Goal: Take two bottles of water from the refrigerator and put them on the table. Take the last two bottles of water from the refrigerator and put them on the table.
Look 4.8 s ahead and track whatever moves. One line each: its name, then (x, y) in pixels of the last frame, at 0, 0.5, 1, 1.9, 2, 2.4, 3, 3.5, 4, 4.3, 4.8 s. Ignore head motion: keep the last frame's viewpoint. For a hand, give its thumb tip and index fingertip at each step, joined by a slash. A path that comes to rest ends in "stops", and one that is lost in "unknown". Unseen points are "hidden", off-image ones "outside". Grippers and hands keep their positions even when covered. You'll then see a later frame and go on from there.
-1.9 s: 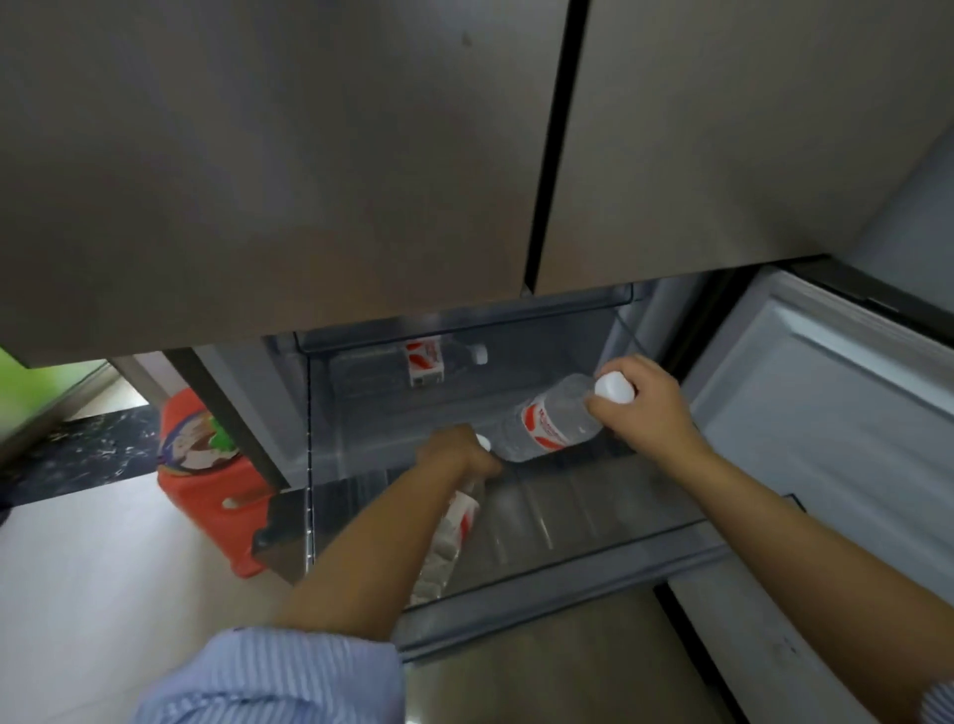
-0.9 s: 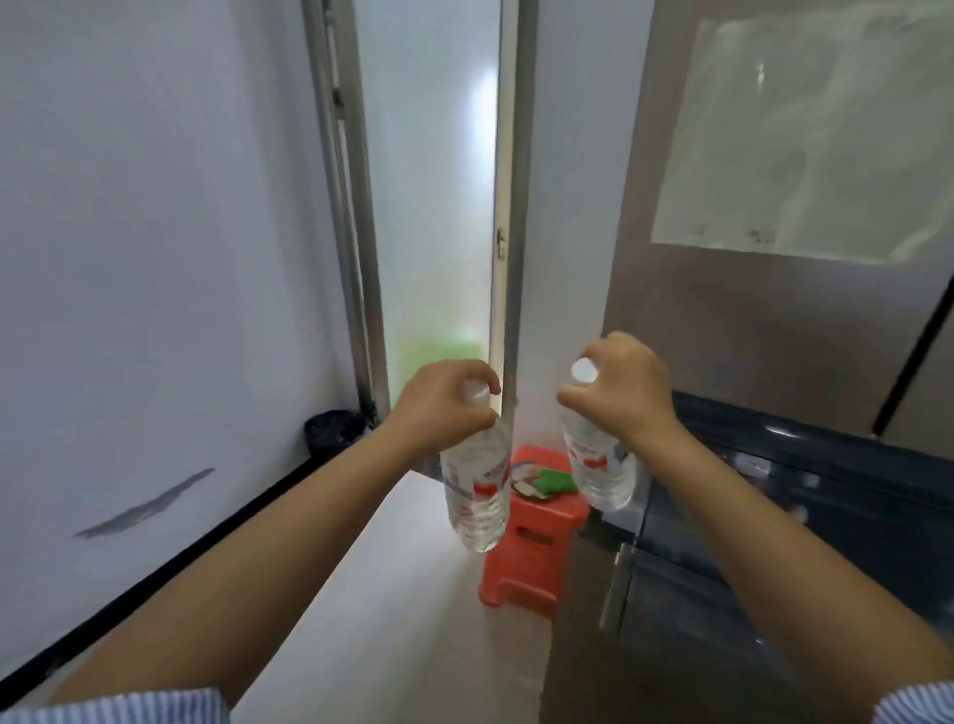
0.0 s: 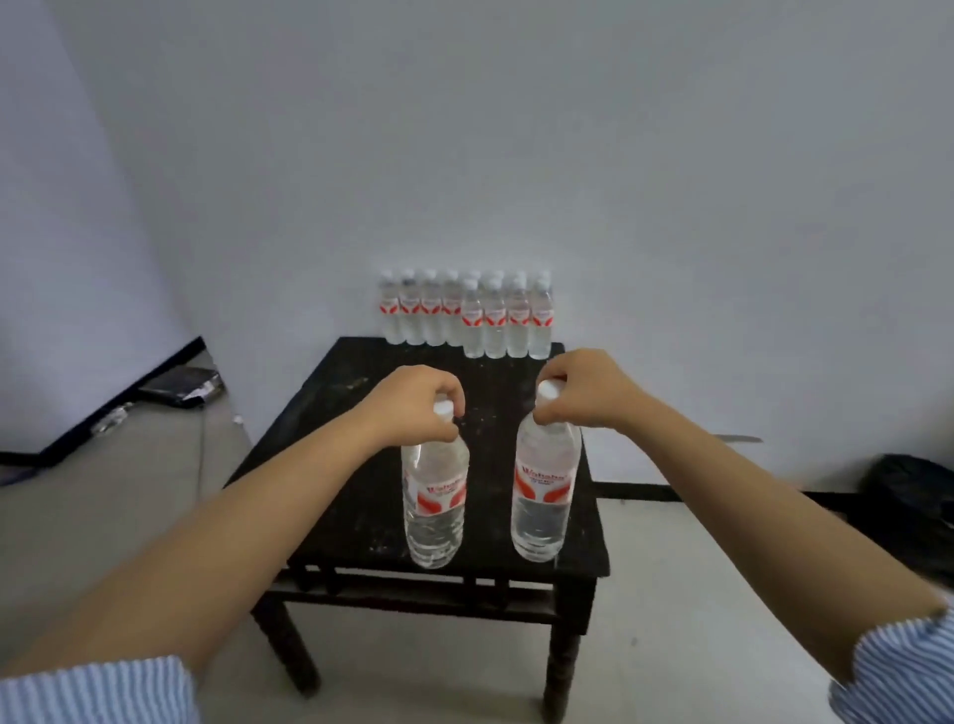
clear water bottle with red label: (435, 491) (364, 353) (377, 305) (420, 308) (421, 309) (419, 311) (419, 311) hidden hidden hidden hidden
clear water bottle with red label: (544, 481) (436, 343) (416, 307) (439, 307) (440, 308) (439, 309) (439, 309) hidden hidden hidden hidden
left hand: (457, 427)/(466, 413) (373, 318)/(378, 310) (386, 284)/(392, 280) (423, 292)/(430, 289) (423, 291)/(430, 288) (412, 272)/(420, 272) (546, 318)/(566, 320) outside unknown
right hand: (526, 410)/(529, 391) (432, 314)/(441, 309) (422, 285)/(427, 282) (442, 287)/(443, 286) (443, 288)/(444, 285) (457, 266)/(459, 266) (593, 320)/(611, 316) unknown

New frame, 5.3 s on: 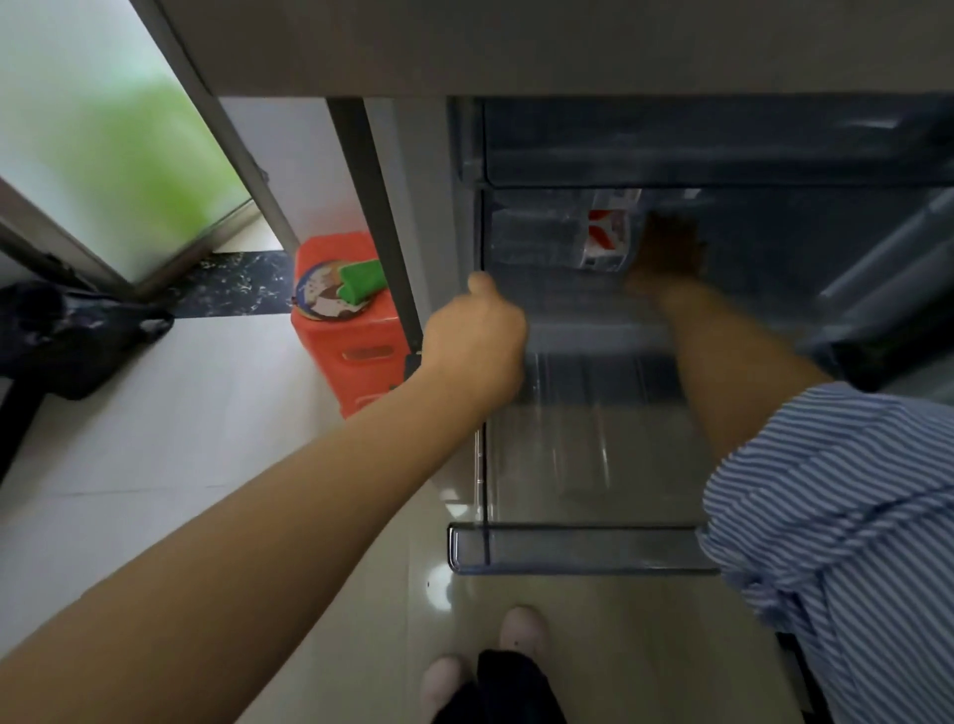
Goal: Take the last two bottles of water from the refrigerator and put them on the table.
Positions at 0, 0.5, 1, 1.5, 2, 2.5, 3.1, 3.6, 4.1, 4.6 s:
clear water bottle with red label: (593, 239) (560, 366) (560, 366) (560, 366) (555, 357) (550, 330) (391, 362) hidden hidden hidden
clear water bottle with red label: (604, 200) (604, 200) (626, 257) (648, 278) (706, 319) (839, 381) (670, 371) hidden hidden hidden
left hand: (488, 335)/(477, 317) (494, 332)/(487, 302) (502, 346)/(508, 315) (501, 337)/(508, 314) (569, 402)/(641, 353) (551, 435)/(598, 406) (196, 15)/(203, 34) unknown
right hand: (620, 282)/(655, 217) (661, 341)/(661, 334) (691, 320)/(699, 296) (686, 321)/(719, 305) (741, 341)/(741, 337) (861, 285)/(866, 286) (592, 131)/(594, 101) unknown

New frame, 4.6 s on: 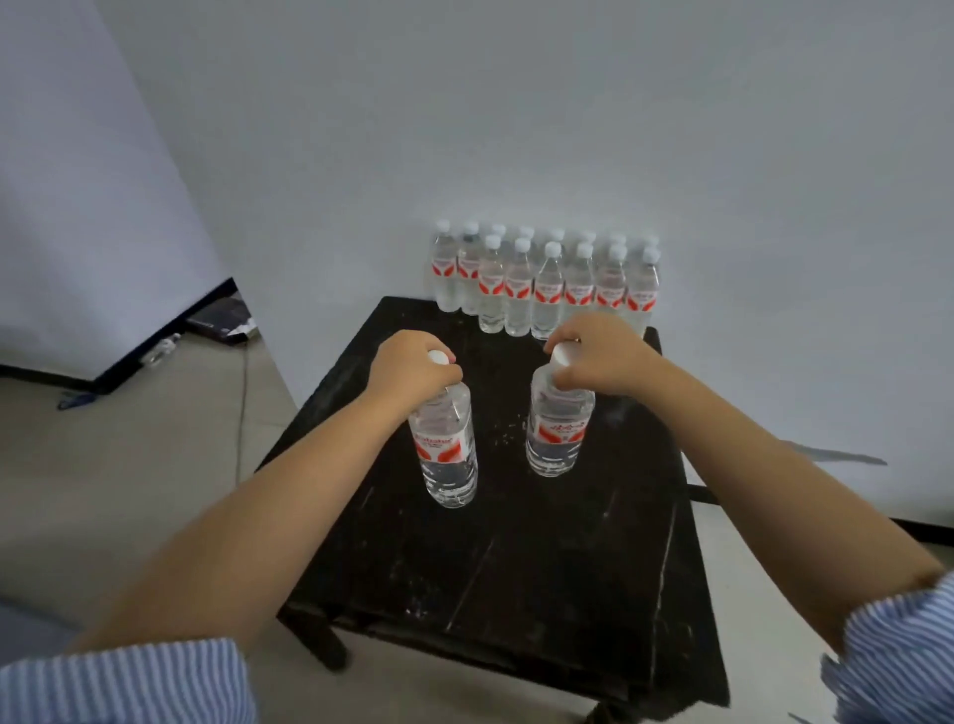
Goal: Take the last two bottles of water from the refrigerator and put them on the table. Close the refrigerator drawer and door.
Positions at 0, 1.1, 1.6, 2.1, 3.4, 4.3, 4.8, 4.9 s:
clear water bottle with red label: (444, 439) (421, 279) (433, 270) (428, 261) hidden hidden hidden hidden
clear water bottle with red label: (558, 421) (448, 273) (457, 272) (451, 259) hidden hidden hidden hidden
left hand: (457, 367)/(453, 357) (434, 250)/(435, 250) (445, 241)/(445, 242) (435, 232)/(432, 222) unknown
right hand: (547, 371)/(538, 347) (456, 250)/(453, 255) (462, 245)/(461, 247) (464, 241)/(464, 226) unknown

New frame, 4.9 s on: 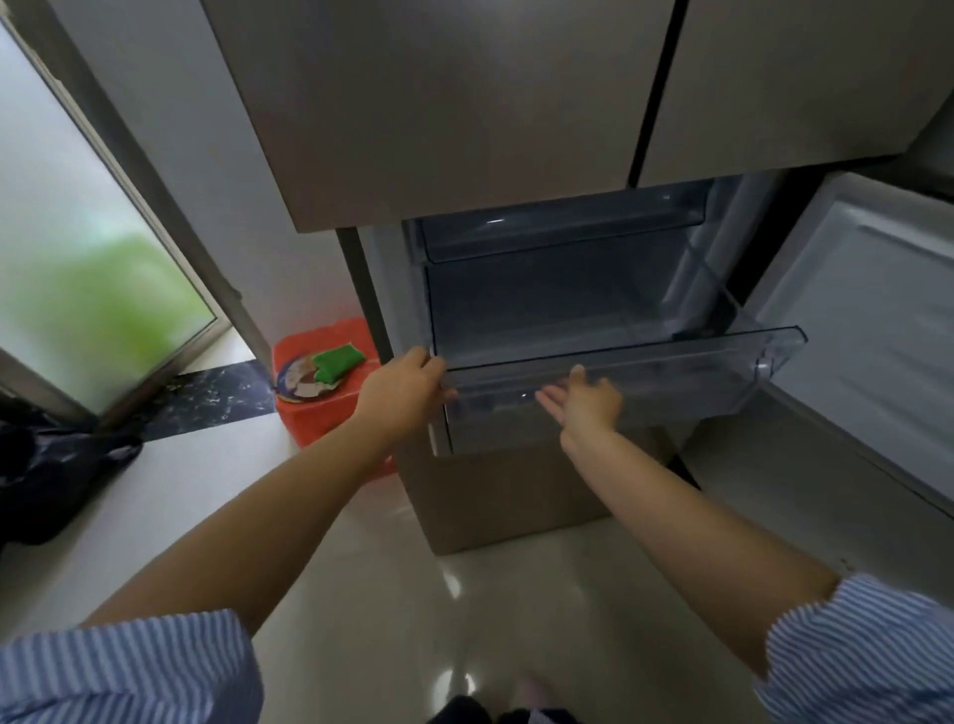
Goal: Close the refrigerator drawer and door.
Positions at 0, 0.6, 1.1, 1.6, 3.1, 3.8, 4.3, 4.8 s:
clear plastic refrigerator drawer: (584, 346) (575, 311) (570, 305) (533, 280) (533, 280) (533, 280) (533, 280) hidden
refrigerator compartment door with white lining: (865, 321) (865, 321) (865, 321) (865, 321) (909, 417) (796, 501) (672, 392) (638, 332)
left hand: (453, 385)/(432, 371) (426, 339)/(435, 294) (413, 329)/(422, 282) (573, 371)/(582, 348) outside outside (589, 576)/(525, 471) (378, 321)/(364, 285)
right hand: (573, 376)/(596, 382) (545, 285)/(549, 281) (527, 309)/(531, 260) (726, 374)/(720, 362) outside outside (632, 499)/(603, 377) (453, 326)/(443, 246)

